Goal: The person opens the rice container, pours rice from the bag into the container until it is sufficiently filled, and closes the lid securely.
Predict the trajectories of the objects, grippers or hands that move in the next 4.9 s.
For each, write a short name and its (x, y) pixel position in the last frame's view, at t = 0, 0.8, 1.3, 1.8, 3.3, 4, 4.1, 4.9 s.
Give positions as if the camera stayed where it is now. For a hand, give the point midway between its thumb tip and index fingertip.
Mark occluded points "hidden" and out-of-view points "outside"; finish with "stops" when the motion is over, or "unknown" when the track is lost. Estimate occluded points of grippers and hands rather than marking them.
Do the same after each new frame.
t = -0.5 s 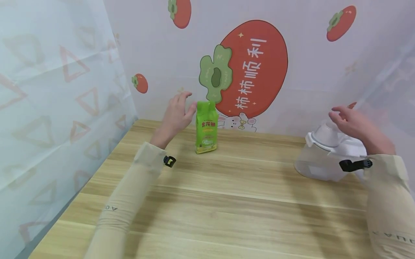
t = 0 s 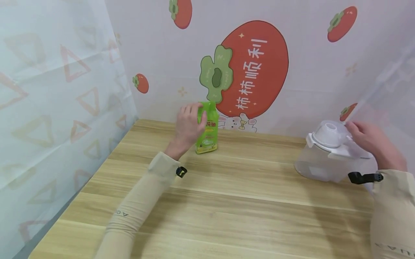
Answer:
clear plastic rice container: (323, 163) (323, 163) hidden hidden (271, 161) (249, 159) (247, 160) (236, 164)
white latching lid with measuring cup: (336, 141) (336, 141) hidden hidden (277, 138) (252, 136) (249, 136) (238, 141)
left hand: (204, 109) (239, 125) (257, 134) (277, 142) (262, 138) (233, 135) (230, 135) (220, 138)
right hand: (351, 124) (352, 141) unknown

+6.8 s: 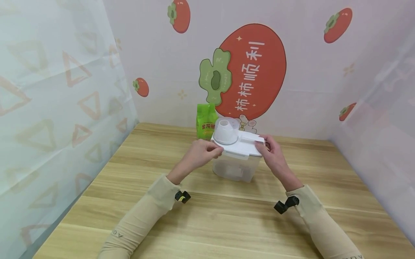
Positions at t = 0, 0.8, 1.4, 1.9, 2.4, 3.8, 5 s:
left hand: (223, 154) (224, 153) (222, 154) (219, 153) (216, 149) (222, 121) (228, 127)
right hand: (257, 140) (258, 141) (258, 141) (256, 142) (258, 143) (263, 152) (262, 156)

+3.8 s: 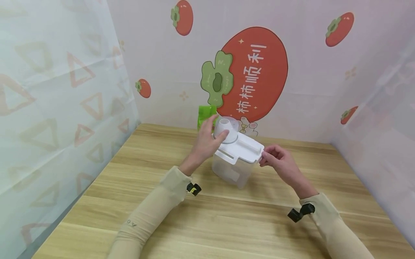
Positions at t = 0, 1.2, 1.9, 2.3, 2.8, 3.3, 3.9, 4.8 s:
clear plastic rice container: (233, 170) (233, 173) (234, 173) (233, 174) (232, 177) (232, 181) (234, 184) (232, 180)
left hand: (224, 123) (229, 129) (227, 134) (224, 138) (233, 149) (239, 149) (244, 155) (239, 151)
right hand: (264, 154) (263, 158) (264, 155) (263, 155) (260, 159) (258, 165) (255, 170) (260, 153)

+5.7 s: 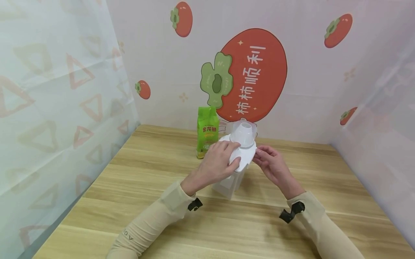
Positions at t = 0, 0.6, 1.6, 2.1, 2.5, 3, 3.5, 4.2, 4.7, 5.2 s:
white latching lid with measuring cup: (240, 147) (241, 148) (242, 149) (241, 152) (241, 153) (241, 156) (235, 154) stops
left hand: (241, 153) (242, 154) (242, 154) (233, 151) (233, 152) (229, 150) (224, 145) (224, 145) (219, 142) (207, 141)
right hand: (258, 150) (259, 151) (261, 151) (261, 155) (269, 153) (264, 150) (260, 156) (260, 157) (260, 153) (260, 152)

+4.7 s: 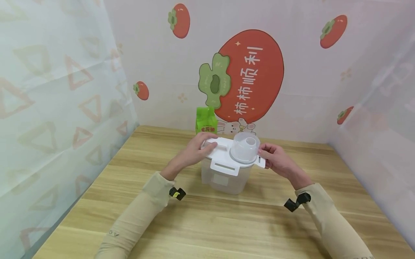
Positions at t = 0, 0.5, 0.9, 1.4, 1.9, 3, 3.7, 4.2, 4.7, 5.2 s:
clear plastic rice container: (226, 178) (226, 178) (225, 178) (226, 179) (226, 179) (228, 169) stops
white latching lid with measuring cup: (233, 153) (231, 153) (230, 153) (230, 153) (230, 154) (266, 137) (268, 142) (268, 148) (268, 150) (268, 153)
left hand: (217, 142) (205, 141) (211, 154) (215, 160) stops
right hand: (258, 153) (257, 151) (256, 136) (246, 139) (243, 144) (278, 127) (279, 132) (278, 137) (276, 140) (273, 144)

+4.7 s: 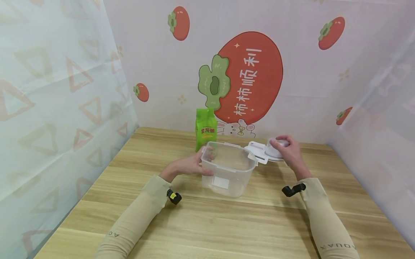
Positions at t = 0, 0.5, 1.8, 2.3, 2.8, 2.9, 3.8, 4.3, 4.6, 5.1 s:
left hand: (213, 162) (213, 162) (213, 162) (213, 163) (215, 163) (216, 163) (211, 162) (199, 153) (196, 145) (201, 142)
right hand: (276, 141) (273, 145) (259, 156) (250, 168) (242, 166) stops

